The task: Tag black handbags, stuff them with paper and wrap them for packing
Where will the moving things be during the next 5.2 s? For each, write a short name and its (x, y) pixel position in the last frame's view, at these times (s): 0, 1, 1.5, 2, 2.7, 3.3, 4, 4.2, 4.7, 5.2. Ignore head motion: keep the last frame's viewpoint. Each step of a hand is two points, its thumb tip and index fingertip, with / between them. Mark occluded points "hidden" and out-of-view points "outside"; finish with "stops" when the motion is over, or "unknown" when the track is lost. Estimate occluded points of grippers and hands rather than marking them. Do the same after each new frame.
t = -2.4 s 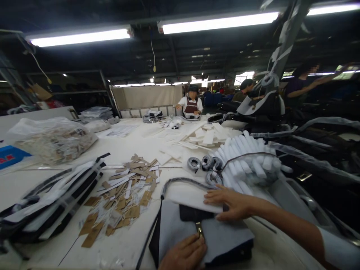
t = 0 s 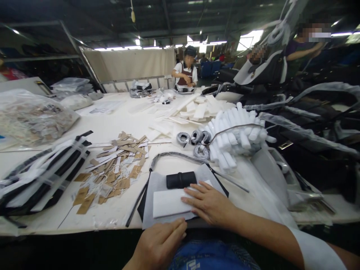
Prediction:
white foam tube: hidden (236, 161) (244, 182) (263, 207) (197, 228) (158, 257) (158, 257) (207, 228) (206, 229) (199, 224)
left hand: (182, 230)/(189, 221) (186, 211)/(194, 198) unknown
right hand: (193, 211)/(182, 200) (246, 173)/(244, 162) (253, 205)/(256, 191) (295, 237)/(283, 222) (216, 215)/(207, 210) (216, 214)/(207, 205) (238, 213)/(235, 200) (226, 207)/(224, 196) (219, 211)/(215, 201) (226, 205)/(220, 204)

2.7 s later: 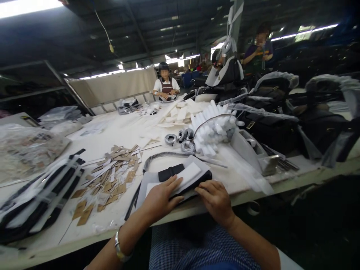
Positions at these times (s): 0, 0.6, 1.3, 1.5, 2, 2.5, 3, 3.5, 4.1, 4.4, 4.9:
black handbag with tissue-covered flap: (174, 184) (173, 184) (174, 187) (174, 186) (171, 186) (169, 187) (170, 187) (170, 186) (169, 185) (166, 185) (165, 184)
flat white foam pad: (173, 182) (172, 185) (174, 187) (174, 186) (168, 189) (164, 188) (165, 188) (165, 188) (164, 187) (161, 185) (158, 185)
white foam tube: (183, 200) (147, 218) (147, 218) (191, 197) (188, 198) (184, 198) (144, 215) stops
translucent white wrapping strip: hidden hidden hidden hidden hidden hidden (241, 165) (240, 167) (244, 179) (215, 190) (215, 184)
left hand: (178, 199)/(182, 180) (178, 198)/(183, 184) (186, 193)/(190, 181) (186, 193)/(192, 181) (181, 196)/(187, 184) (177, 194)/(184, 182) (178, 195)/(185, 182) (176, 194)/(184, 181) (176, 193)/(182, 179) (173, 191)/(178, 176) (171, 189)/(174, 174)
right hand: (201, 191)/(193, 189) (200, 190)/(190, 182) (219, 185)/(215, 176) (210, 184)/(209, 177) (201, 185)/(199, 181) (207, 180)/(204, 182) (240, 169)/(242, 170) (241, 169)/(244, 171) (239, 168)/(237, 170) (225, 200)/(221, 200) (207, 204)/(205, 185)

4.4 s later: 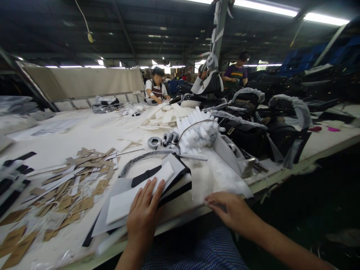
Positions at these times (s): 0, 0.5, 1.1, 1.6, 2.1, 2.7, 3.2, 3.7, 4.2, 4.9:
black handbag with tissue-covered flap: (147, 194) (145, 193) (147, 188) (151, 191) (154, 193) (154, 196) (154, 196) (155, 194) (156, 192) (153, 191)
flat white foam pad: (142, 194) (138, 195) (141, 192) (150, 191) (157, 195) (154, 197) (154, 197) (157, 195) (157, 193) (154, 192)
translucent white wrapping strip: (202, 195) (201, 188) (190, 206) (186, 207) (185, 215) (172, 167) (171, 167) (166, 160) (167, 157) (173, 179)
left hand: (156, 200)/(162, 182) (153, 198)/(158, 180) (154, 198)/(161, 181) (164, 198)/(170, 185) (171, 202)/(178, 189) (173, 201)/(178, 189) (170, 201)/(178, 190) (169, 201)/(178, 188) (169, 200)/(177, 187) (169, 199)/(175, 185)
right hand: (211, 205)/(207, 205) (192, 212)/(191, 190) (178, 188)/(172, 177) (187, 201)/(180, 195) (183, 166)/(176, 167) (166, 167)/(168, 162) (165, 166)/(167, 162) (164, 161)/(165, 160) (165, 160)/(165, 160) (187, 178)/(173, 182)

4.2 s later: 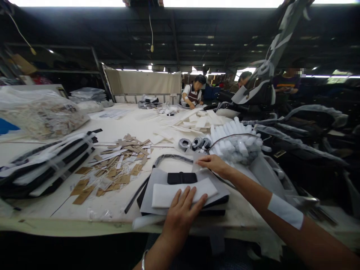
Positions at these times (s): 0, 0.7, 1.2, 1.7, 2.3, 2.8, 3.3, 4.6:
translucent white wrapping strip: (200, 161) (202, 185) (212, 208) (208, 187) (205, 190) (209, 193) (209, 193) (210, 209)
left hand: (195, 205)/(206, 195) (195, 203)/(204, 192) (193, 203)/(202, 191) (198, 206)/(206, 196) (198, 208)/(205, 197) (198, 206)/(206, 196) (197, 206)/(206, 196) (189, 212)/(206, 197)
right hand: (197, 164)/(195, 164) (218, 190)/(202, 188) (223, 210)/(207, 199) (208, 183)/(202, 183) (195, 180)/(194, 182) (198, 176)/(195, 176) (202, 180)/(198, 179) (225, 231)/(216, 226)

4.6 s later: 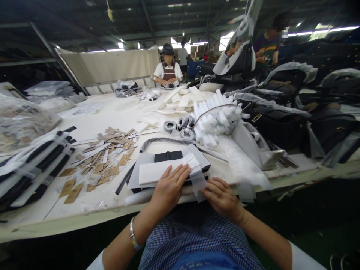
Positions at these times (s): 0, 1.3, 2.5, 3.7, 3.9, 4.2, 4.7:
translucent white wrapping strip: (197, 178) (194, 168) (198, 182) (201, 196) (202, 199) (203, 203) (202, 202)
left hand: (177, 185)/(191, 169) (178, 184)/(192, 171) (181, 186)/(194, 177) (183, 185)/(193, 176) (183, 185)/(193, 176) (182, 185)/(193, 176) (180, 186)/(193, 179)
right hand: (209, 193)/(201, 190) (207, 175)/(200, 170) (216, 196)/(202, 193) (209, 202)/(196, 199) (211, 207)/(197, 203) (213, 215)/(198, 210) (211, 214)/(199, 213)

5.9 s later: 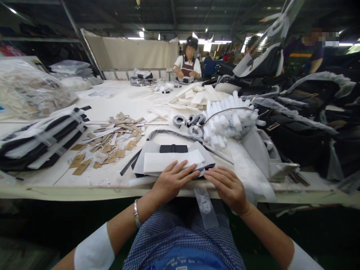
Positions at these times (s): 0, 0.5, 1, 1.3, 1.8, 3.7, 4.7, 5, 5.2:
translucent white wrapping strip: (202, 195) (204, 198) (206, 192) (200, 163) (197, 160) stops
small piece of clear tape: hidden hidden hidden hidden hidden hidden (222, 157) (190, 152) (188, 154)
left hand: (183, 179)/(198, 173) (184, 180)/(199, 173) (184, 180)/(199, 173) (185, 180)/(196, 174) (185, 178)/(195, 171) (180, 175)/(197, 165) (181, 175)/(198, 166) (188, 175)/(198, 166) (192, 175)/(198, 165)
right hand: (216, 183)/(205, 177) (211, 207)/(198, 202) (216, 198)/(202, 195) (208, 161)/(195, 160) (192, 159)/(195, 158) unknown

